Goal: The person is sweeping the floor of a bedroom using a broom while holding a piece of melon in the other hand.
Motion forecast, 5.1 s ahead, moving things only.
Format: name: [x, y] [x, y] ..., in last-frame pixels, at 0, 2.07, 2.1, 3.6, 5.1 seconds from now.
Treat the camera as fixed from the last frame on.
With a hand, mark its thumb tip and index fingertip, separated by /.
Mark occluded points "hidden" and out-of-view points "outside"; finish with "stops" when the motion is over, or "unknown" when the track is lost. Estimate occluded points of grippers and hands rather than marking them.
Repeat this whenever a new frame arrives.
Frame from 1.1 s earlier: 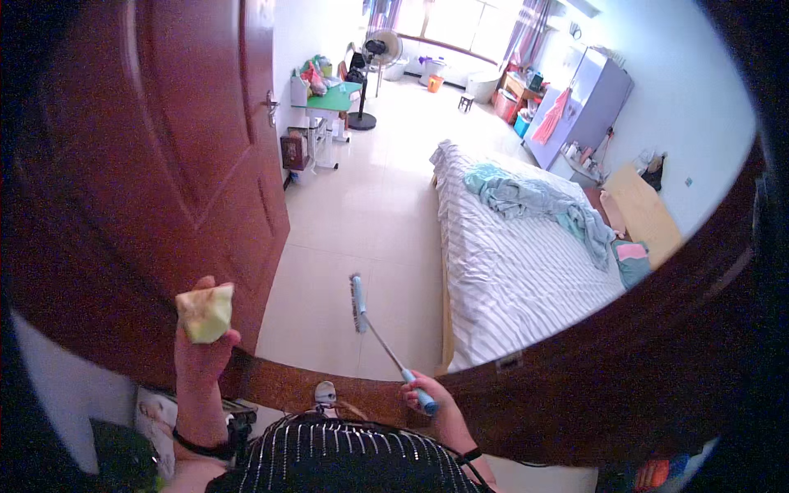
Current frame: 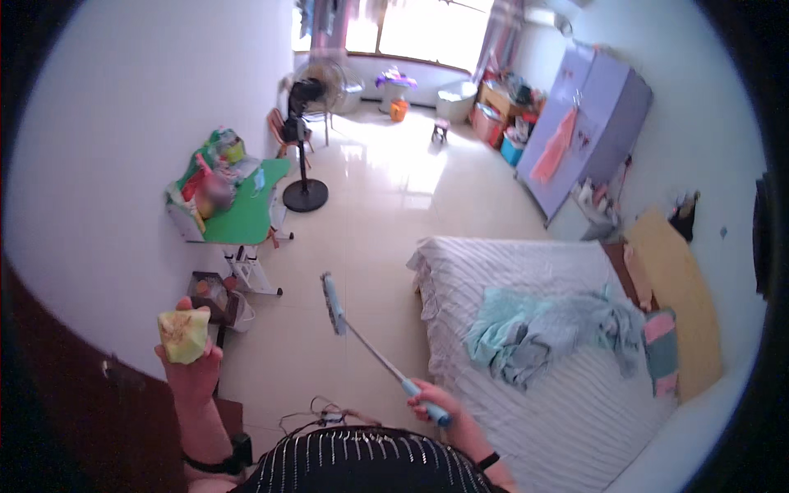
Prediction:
light blue broom: [376, 355] [451, 108] [451, 107] [448, 87] [492, 120]
piece of melon: [184, 335] [405, 61] [406, 60] [402, 55] [447, 55]
left hand: [154, 346]/[180, 301] [404, 57]/[404, 60] [405, 56]/[405, 59] [400, 53]/[401, 56] [447, 55]/[448, 57]
right hand: [417, 402]/[406, 386] [461, 111]/[458, 112] [461, 110]/[458, 110] [454, 84]/[451, 85] [487, 119]/[487, 121]

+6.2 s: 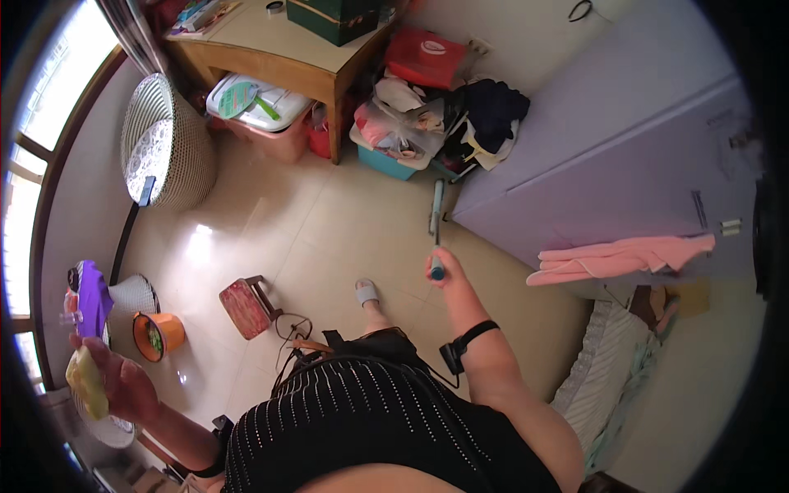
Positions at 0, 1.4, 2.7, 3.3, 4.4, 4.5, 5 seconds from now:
light blue broom: [436, 234] [322, 227] [244, 240] [309, 242] [217, 297] [232, 288] [342, 254]
piece of melon: [86, 382] [114, 444] [97, 415] [104, 441] outside [122, 490] [99, 449]
left hand: [89, 390]/[77, 333] [118, 446]/[98, 404] [100, 427]/[85, 387] [108, 450]/[91, 418] outside/[110, 471] outside/[106, 463] [103, 456]/[83, 412]
right hand: [432, 249]/[432, 251] [362, 242]/[360, 232] [257, 262]/[260, 254] [351, 268]/[354, 271] [256, 321]/[254, 315] [279, 317]/[275, 308] [383, 301]/[379, 288]

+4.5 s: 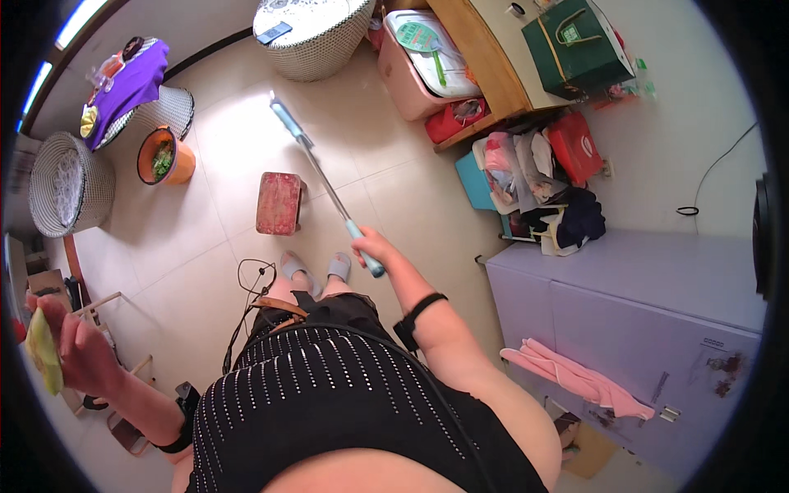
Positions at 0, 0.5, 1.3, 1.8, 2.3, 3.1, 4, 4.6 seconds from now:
light blue broom: [328, 187] [439, 236] [433, 238] [454, 245] [486, 208] [491, 140] [513, 131] [455, 149]
piece of melon: [44, 351] [60, 296] [108, 243] [167, 182] [256, 25] outside outside [275, 5]
left hand: [50, 367]/[40, 292] [62, 315]/[70, 207] [103, 283]/[140, 132] [133, 221]/[222, 90] [226, 28]/outside outside outside [272, 6]/outside
right hand: [356, 247]/[352, 235] [444, 295]/[444, 282] [442, 301]/[444, 281] [457, 306]/[459, 284] [494, 256]/[491, 244] [493, 157]/[488, 161] [508, 126]/[507, 129] [490, 175]/[479, 169]

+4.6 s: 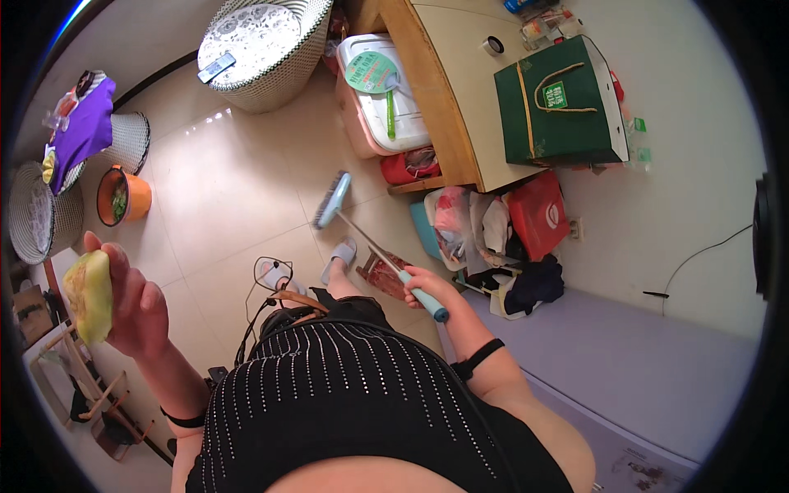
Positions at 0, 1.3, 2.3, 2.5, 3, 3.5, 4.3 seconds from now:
light blue broom: [376, 249] [259, 196] [309, 97] [273, 125] [207, 129] [170, 168] [153, 212]
piece of melon: [90, 296] [77, 383] [46, 288] [46, 306] [38, 316] [42, 347] [41, 345]
left hand: [88, 316]/[95, 232] [78, 400]/[63, 344] [44, 312]/[40, 248] [46, 331]/[38, 270] [37, 336]/[31, 290] [43, 365]/[33, 326] unknown
right hand: [408, 288]/[403, 269] [261, 236]/[270, 214] [306, 109]/[307, 111] [271, 148]/[271, 150] [227, 146]/[231, 132] [195, 162]/[198, 150] [179, 204]/[176, 193]

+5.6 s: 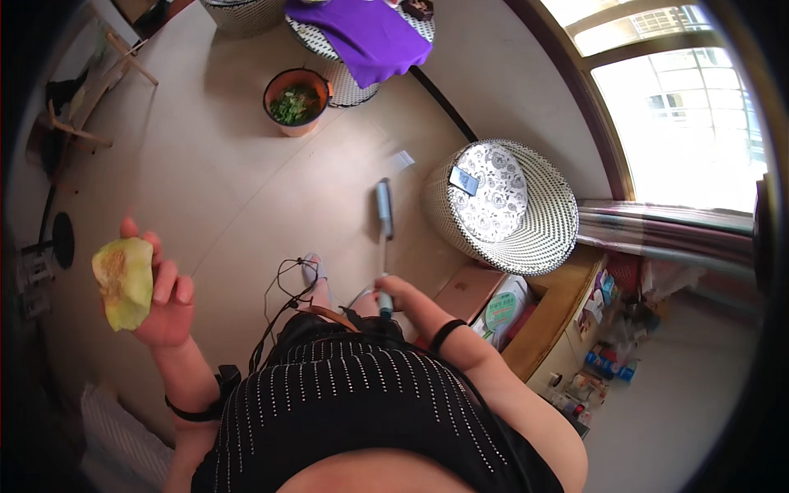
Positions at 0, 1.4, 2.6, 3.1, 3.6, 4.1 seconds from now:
light blue broom: [383, 253] [476, 149] [486, 140] [477, 117] [482, 113] [487, 101]
piece of melon: [125, 283] outside outside outside outside outside
left hand: [109, 298]/[129, 217] outside outside outside outside outside
right hand: [373, 285]/[374, 287] [476, 170]/[475, 163] [492, 167]/[490, 159] [500, 152]/[490, 145] [508, 148]/[501, 145] [506, 124]/[505, 127]

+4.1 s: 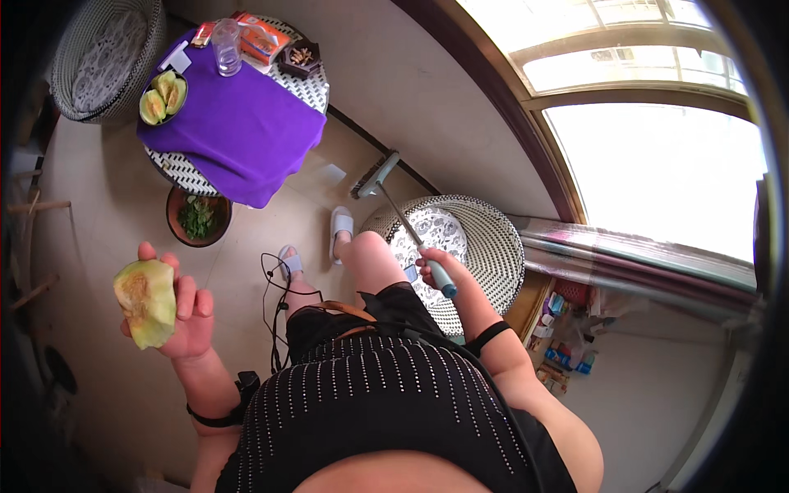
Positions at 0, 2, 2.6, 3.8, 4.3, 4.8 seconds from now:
light blue broom: [403, 219] [424, 193] [386, 215] [420, 179] [362, 98] [327, 99]
piece of melon: [147, 303] [231, 98] [247, 475] [451, 241] [425, 48] [358, 96]
left hand: [131, 329]/[148, 238] [204, 97]/[272, 31] [239, 490]/[186, 347] [424, 246]/[438, 102] [438, 55]/[387, 16] [367, 102]/[317, 70]
right hand: [427, 252]/[427, 253] [442, 223]/[437, 226] [396, 257]/[396, 236] [441, 222]/[431, 201] [373, 112]/[359, 97] [341, 109]/[339, 103]

